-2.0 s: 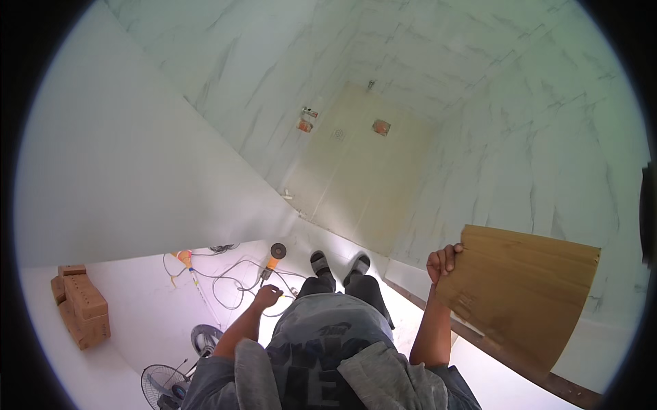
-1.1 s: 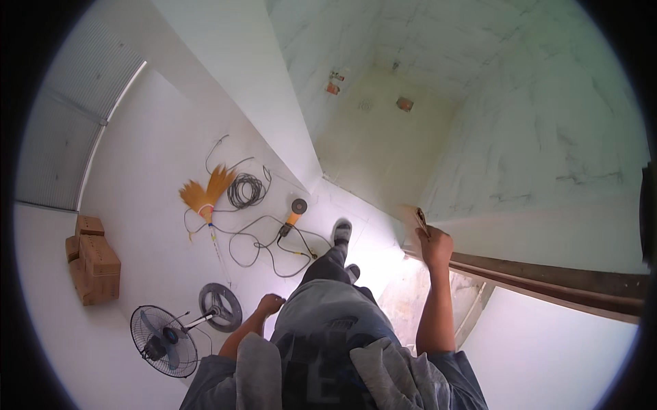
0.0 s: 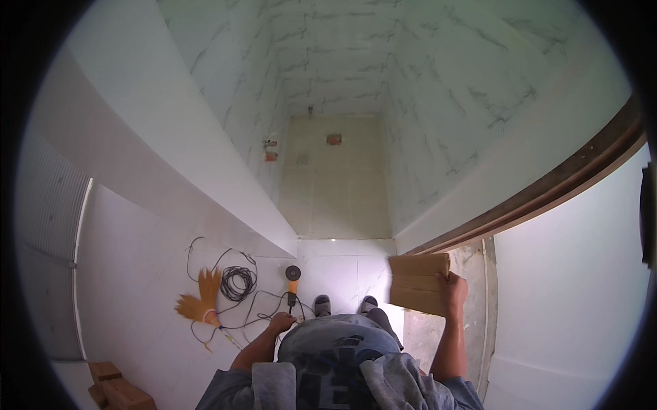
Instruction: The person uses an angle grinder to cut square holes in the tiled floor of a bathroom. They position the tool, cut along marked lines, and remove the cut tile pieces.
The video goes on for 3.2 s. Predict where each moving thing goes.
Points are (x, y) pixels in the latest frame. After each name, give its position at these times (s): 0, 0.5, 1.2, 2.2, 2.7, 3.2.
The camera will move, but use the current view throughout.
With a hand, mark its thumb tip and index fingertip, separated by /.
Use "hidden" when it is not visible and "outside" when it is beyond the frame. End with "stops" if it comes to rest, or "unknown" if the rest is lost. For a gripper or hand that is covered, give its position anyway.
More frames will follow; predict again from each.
brown cardboard sheet: (419, 283) (399, 289) (420, 321) (381, 295) (451, 297) (516, 337)
left hand: (296, 318)/(291, 321) (286, 312)/(282, 313) (317, 288)/(311, 292) (350, 275)/(344, 276) (346, 281)/(340, 280) (313, 297)/(308, 297)
right hand: (438, 278)/(442, 277) (448, 290)/(444, 291) (422, 320)/(427, 320) (434, 303)/(431, 299) (502, 317)/(498, 314) (552, 350)/(546, 351)

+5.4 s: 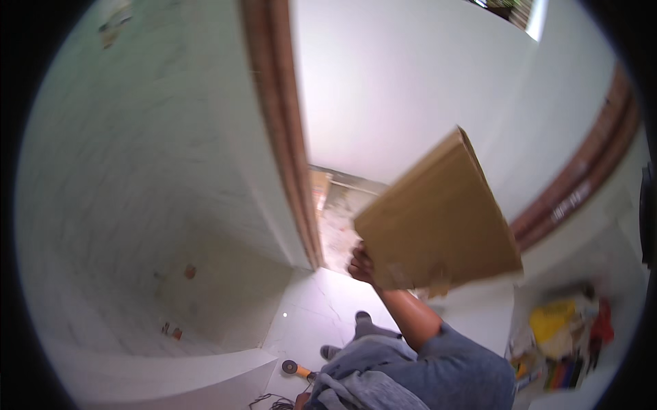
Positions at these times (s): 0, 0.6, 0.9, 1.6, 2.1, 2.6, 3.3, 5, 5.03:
brown cardboard sheet: (439, 225) (423, 266) (467, 300) (561, 287) (533, 290) (533, 290) hidden hidden hidden
left hand: (305, 375)/(302, 377) (282, 345)/(277, 344) (330, 316)/(322, 312) (332, 324)/(324, 320) (303, 366)/(300, 367) (321, 367)/(315, 366) (291, 392)/(294, 380) (322, 369)/(313, 379) (322, 369)/(314, 379)
right hand: (377, 246)/(364, 249) (454, 263)/(438, 255) (481, 296)/(482, 292) (533, 302)/(547, 302) (475, 312)/(488, 310) (414, 333)/(420, 336) (320, 307)/(313, 324) (344, 264)/(346, 263) (344, 264)/(347, 262)

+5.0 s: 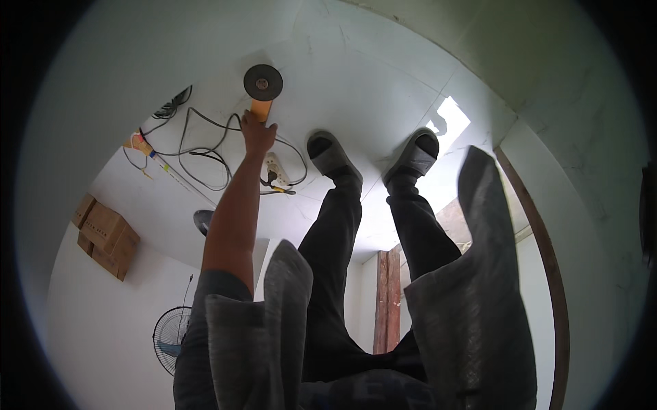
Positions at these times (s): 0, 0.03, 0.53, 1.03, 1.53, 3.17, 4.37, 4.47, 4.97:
orange angle grinder: (261, 105) (261, 102) (270, 110) (164, 329) hidden hidden hidden hidden hidden
white power strip: (275, 171) (275, 171) (275, 171) (406, 300) (481, 194) (422, 112) stops
left hand: (273, 123)/(247, 110) (273, 123)/(249, 108) (282, 130)/(275, 114) (246, 389)/(177, 388) unknown
right hand: (479, 233)/(477, 232) (479, 234)/(478, 233) (471, 236)/(470, 232) (454, 284)/(470, 262) (457, 299)/(443, 270) (475, 243)/(477, 230) unknown

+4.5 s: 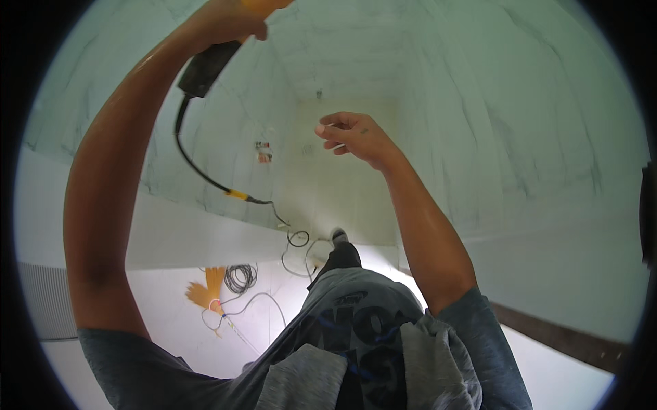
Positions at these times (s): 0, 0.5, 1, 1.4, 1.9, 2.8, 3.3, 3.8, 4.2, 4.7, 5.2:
orange angle grinder: (238, 23) (306, 15) (334, 105) (337, 128) (337, 147) (340, 155) (363, 162) (373, 162) (377, 163) (379, 165) (366, 172)
left hand: (258, 35)/(238, 24) (329, 27)/(296, 30) (331, 106)/(335, 118) (347, 127)/(350, 135) (345, 148)/(345, 151) (345, 160)/(341, 161) (367, 168)/(365, 168) (372, 166)/(372, 169) (365, 183)/(363, 182) (368, 186)/(364, 191) (357, 169)/(366, 179)
right hand: (322, 125)/(325, 123) (280, 66)/(309, 56) (329, 122)/(333, 125) (349, 141)/(351, 147) (362, 176)/(365, 172) (349, 215)/(355, 217) (353, 180)/(360, 174) (361, 170)/(368, 169) (367, 167)/(371, 169) (369, 172)/(374, 173) (360, 179)/(362, 180)

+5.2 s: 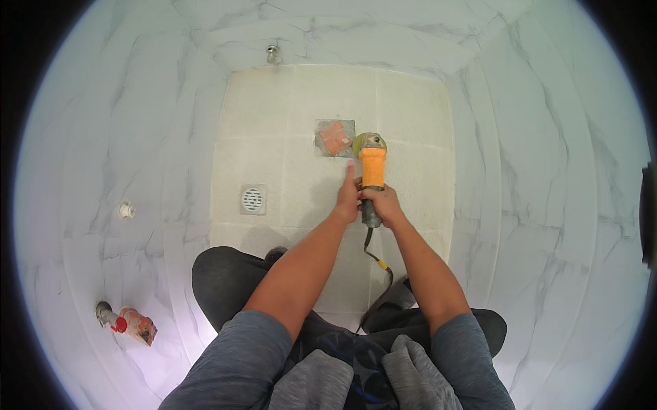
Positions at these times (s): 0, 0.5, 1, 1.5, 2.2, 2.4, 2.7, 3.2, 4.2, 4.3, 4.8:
orange angle grinder: (373, 172) (355, 188) (361, 182) (359, 179) (358, 177) (358, 175) stops
left hand: (352, 167)/(369, 183) (368, 188)/(363, 198) (369, 185)/(366, 194) (367, 180)/(364, 190) (366, 177)/(364, 187) (365, 176)/(364, 186) (365, 175)/(364, 184) (364, 176)/(363, 184) (369, 173)/(369, 180) stops
right hand: (363, 192)/(364, 189) (350, 216)/(355, 208) (353, 211)/(358, 205) (352, 207)/(358, 201) (353, 204)/(359, 198) (353, 204)/(358, 198) stops

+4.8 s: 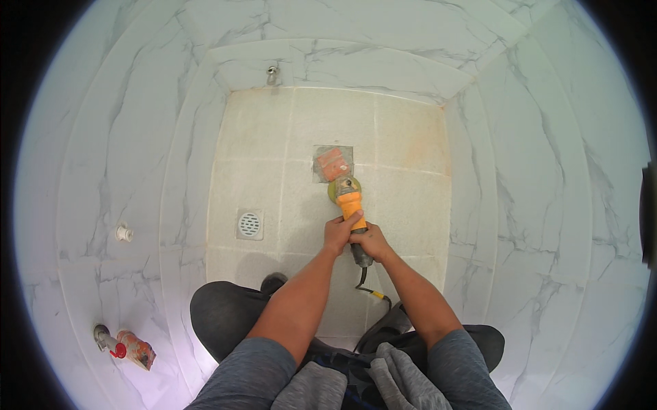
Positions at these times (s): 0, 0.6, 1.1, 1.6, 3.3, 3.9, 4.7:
orange angle grinder: (351, 210) (352, 210) (355, 209) (356, 206) (358, 207) (397, 189) (410, 192)
left hand: (360, 212)/(358, 218) (362, 212)/(359, 218) (364, 211)/(361, 217) (366, 210)/(363, 217) (368, 210)/(365, 216) (341, 189)/(334, 187) (363, 225)/(364, 222)
right hand: (349, 238)/(352, 233) (352, 238)/(355, 233) (354, 238)/(357, 232) (357, 236)/(359, 230) (358, 235)/(361, 231) (384, 212)/(390, 206) (392, 214)/(398, 209)

